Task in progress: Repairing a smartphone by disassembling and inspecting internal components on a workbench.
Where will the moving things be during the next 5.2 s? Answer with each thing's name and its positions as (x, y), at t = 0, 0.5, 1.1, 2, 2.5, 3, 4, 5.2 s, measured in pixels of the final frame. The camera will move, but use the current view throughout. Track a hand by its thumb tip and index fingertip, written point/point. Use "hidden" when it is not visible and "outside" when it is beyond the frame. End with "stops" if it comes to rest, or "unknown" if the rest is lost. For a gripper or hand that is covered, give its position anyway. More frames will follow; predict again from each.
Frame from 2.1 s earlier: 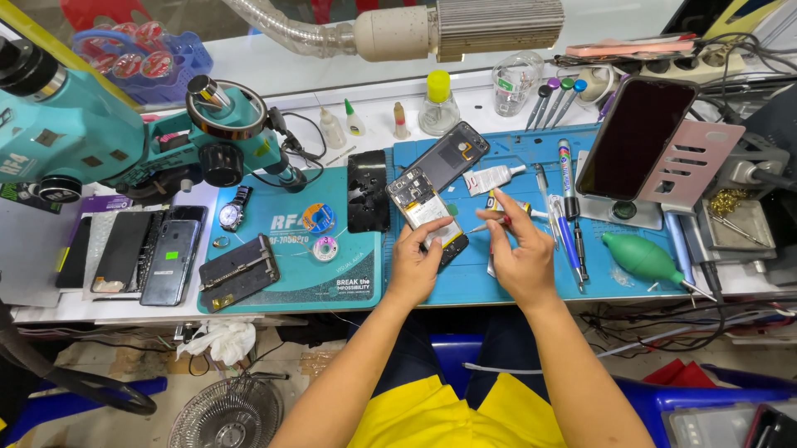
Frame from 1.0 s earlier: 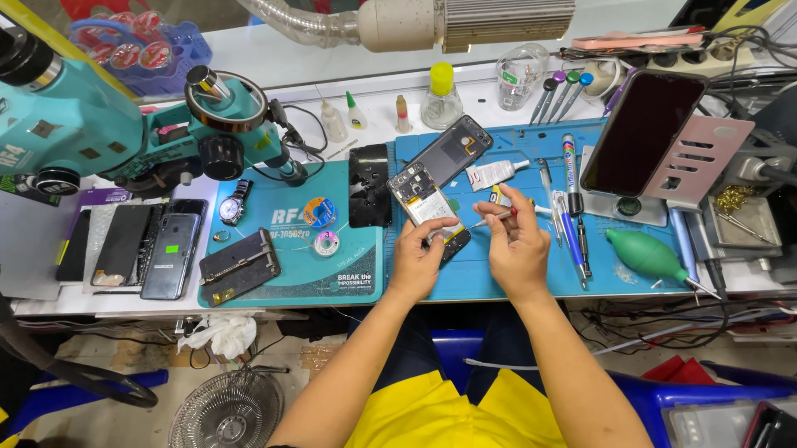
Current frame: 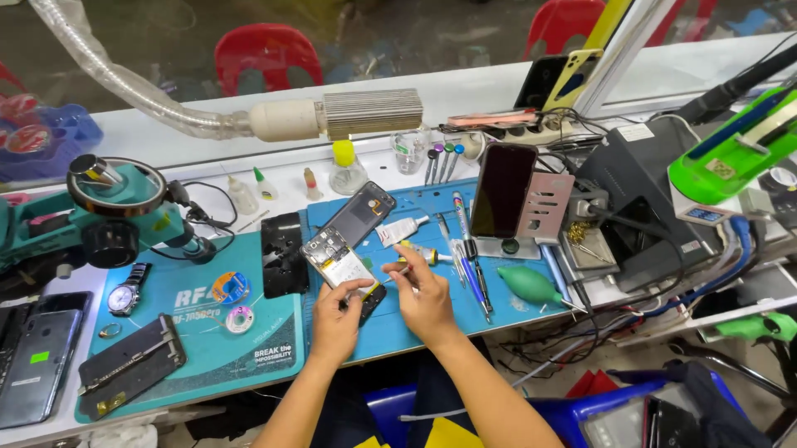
opened smartphone with exposed white battery: (344, 270) (342, 269) (334, 268) (338, 268) (334, 269) (335, 270) (331, 267) (317, 267)
silver precision screwdriver with red cap: (396, 275) (398, 271) (406, 278) (404, 279) (398, 284) (397, 284) (399, 278) (422, 242)
left hand: (355, 297)/(373, 281) (355, 295)/(372, 280) (348, 289)/(336, 291) (352, 292)/(344, 291) (371, 295)/(347, 286) (371, 297)/(346, 287) (357, 289)/(340, 280) (345, 285)/(322, 271)
right hand: (393, 275)/(395, 247) (392, 268)/(402, 241) (387, 282)/(382, 274) (380, 288)/(380, 281) (377, 293)/(375, 288) (377, 296)/(374, 291) (373, 284)/(375, 279) (423, 230)/(404, 240)

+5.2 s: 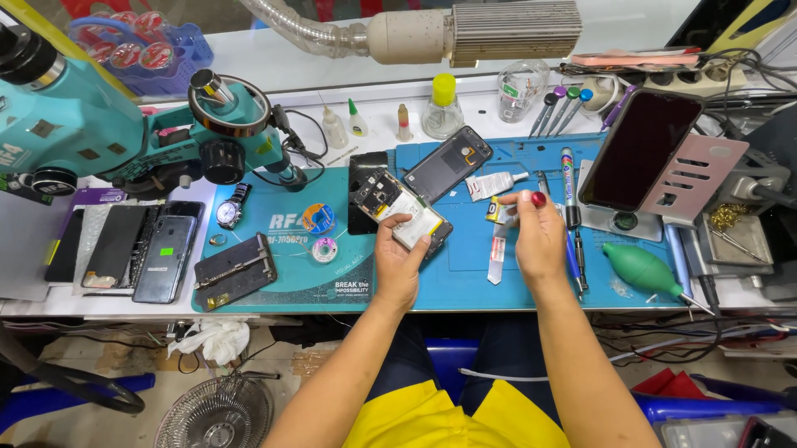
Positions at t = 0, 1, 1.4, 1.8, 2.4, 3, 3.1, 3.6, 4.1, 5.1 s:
silver precision screwdriver with red cap: (522, 204) (505, 209) (503, 222) (485, 230) (483, 228) (484, 230) (484, 229) (485, 229) (486, 229) (483, 249)
left hand: (428, 237)/(407, 219) (425, 231)/(419, 213) (426, 227)/(434, 218) (426, 225)/(437, 224) stops
right hand: (526, 190)/(500, 198) (503, 201)/(497, 200) (505, 216)/(506, 204) (491, 226)/(492, 208) (488, 227)/(489, 208) (488, 226)/(488, 209) (488, 226)/(488, 209) (489, 227)/(490, 209) (489, 224)/(491, 208) (478, 249)/(496, 222)

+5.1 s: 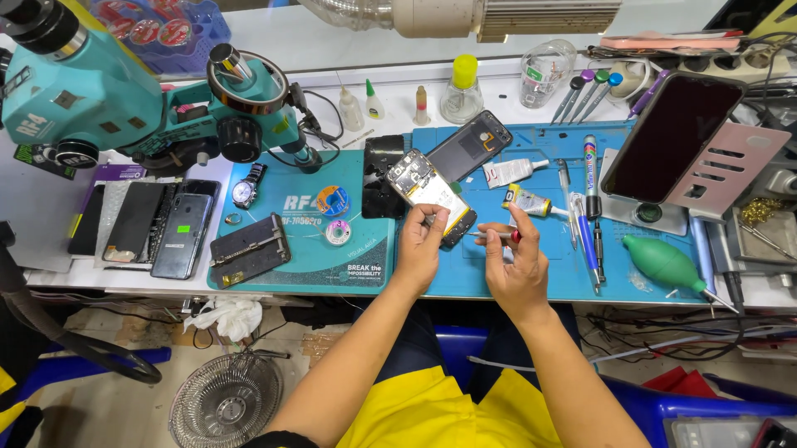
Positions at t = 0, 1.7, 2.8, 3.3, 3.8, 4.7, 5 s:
opened smartphone with exposed white battery: (431, 198) (450, 207) (463, 205) (464, 205) (465, 204) (447, 196) (447, 197)
silver precision screwdriver with red cap: (497, 235) (520, 225) (540, 222) (519, 216) (521, 214) (494, 235) (488, 238)
left hand: (446, 212)/(449, 214) (466, 216)/(465, 215) (464, 217)/(481, 221) (461, 214)/(479, 225) (474, 217)/(486, 222) (441, 209)/(457, 186) (441, 209)/(455, 188)
right hand: (492, 235)/(511, 208) (518, 223)/(532, 192) (527, 219)/(572, 189) (509, 215)/(548, 184) (510, 211)/(550, 177) (487, 237)/(511, 206) (479, 240)/(493, 212)

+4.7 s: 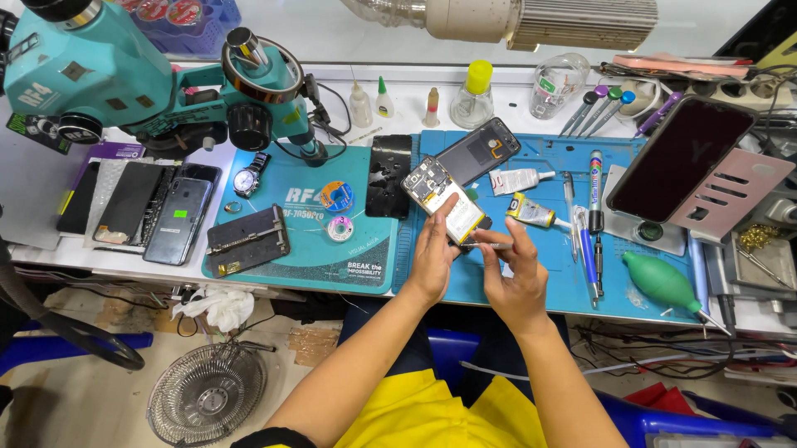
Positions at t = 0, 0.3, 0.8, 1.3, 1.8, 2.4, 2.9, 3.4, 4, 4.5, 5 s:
opened smartphone with exposed white battery: (446, 203) (446, 204) (447, 206) (445, 204) (444, 203) (442, 204) (404, 209) (416, 206) (439, 207) stops
silver precision screwdriver with red cap: (491, 245) (485, 248) (486, 245) (482, 243) (479, 242) (478, 242) (540, 221) (511, 211) (522, 227) (514, 229) (510, 230)
left hand: (439, 216)/(456, 193) (439, 216)/(454, 195) (439, 215)/(453, 194) (438, 214)/(450, 192) (434, 214)/(445, 195) (435, 214)/(443, 193) (413, 226)/(401, 200) (421, 222)/(412, 195) (450, 219)/(458, 206) (448, 218)/(460, 217) (446, 218)/(457, 222)
right hand: (484, 247)/(510, 218) (475, 249)/(491, 223) (487, 243)/(487, 217) (481, 242)/(487, 221) (473, 242)/(475, 216) (472, 247)/(474, 213) (533, 217)/(541, 216) (509, 209)/(515, 216) (531, 222)/(545, 226) (522, 227)/(540, 228) (513, 228)/(531, 230)

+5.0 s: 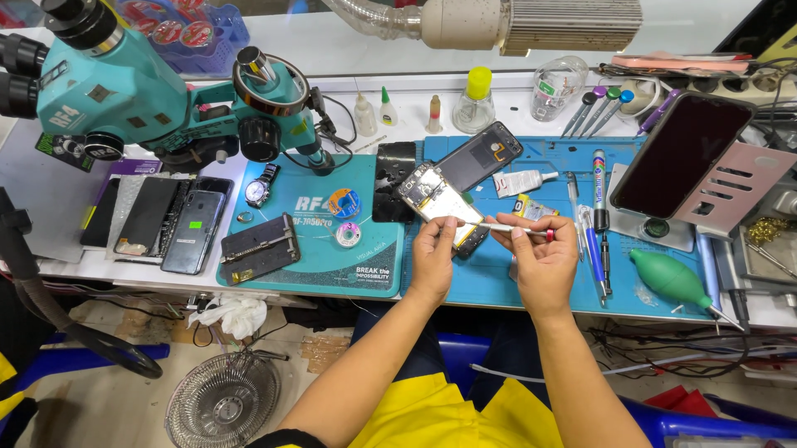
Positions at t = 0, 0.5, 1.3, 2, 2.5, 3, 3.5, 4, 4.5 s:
silver precision screwdriver with red cap: (513, 229) (514, 230) (513, 236) (515, 232) (522, 230) (506, 243) (499, 245) (507, 244) (506, 241)
left hand: (450, 220)/(462, 224) (450, 219)/(461, 223) (453, 218)/(466, 225) (457, 219)/(467, 226) (468, 225)/(468, 223) (451, 220)/(456, 218) (455, 220)/(459, 218) stops
right hand: (516, 228)/(534, 229) (517, 229)/(534, 230) (518, 235)/(529, 233) (517, 231)/(530, 230) (530, 226)/(547, 222) (508, 243)/(524, 222) (496, 246)/(507, 217) (500, 236)/(509, 222) (509, 234)/(514, 218)

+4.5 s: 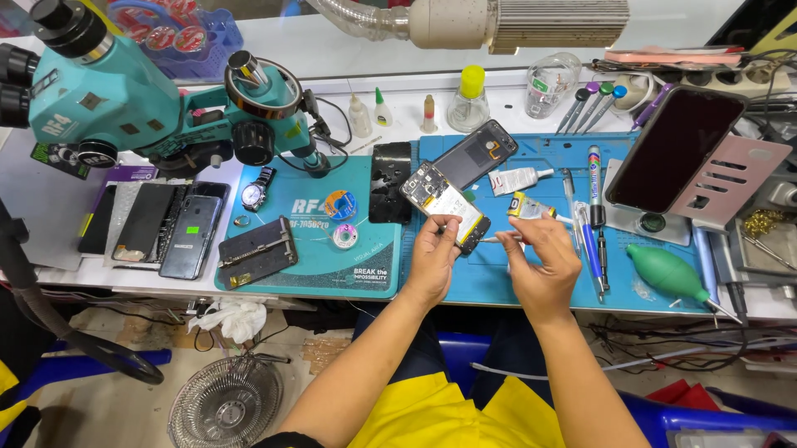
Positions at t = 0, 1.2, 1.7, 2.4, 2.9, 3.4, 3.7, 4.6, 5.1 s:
opened smartphone with exposed white battery: (446, 208) (458, 210) (458, 210) (466, 215) (461, 216) stops
silver precision screwdriver with red cap: (502, 239) (515, 234) (515, 231) (521, 229) (548, 239) (542, 235) (538, 232) (530, 227) (529, 226)
left hand: (454, 221)/(460, 220) (453, 222)/(466, 227) (452, 220)/(463, 233) (477, 231)/(483, 241) (461, 226)/(472, 208) (464, 226)/(472, 207) (466, 227)/(470, 207) (471, 233)/(475, 209) (471, 232)/(474, 208)
right hand: (505, 232)/(509, 216) (511, 235)/(544, 215) (509, 233)/(541, 214) (518, 226)/(552, 191) (546, 236)/(577, 216) (539, 235)/(564, 213) (523, 231)/(547, 210) (533, 223)/(546, 200) (535, 222)/(547, 197)

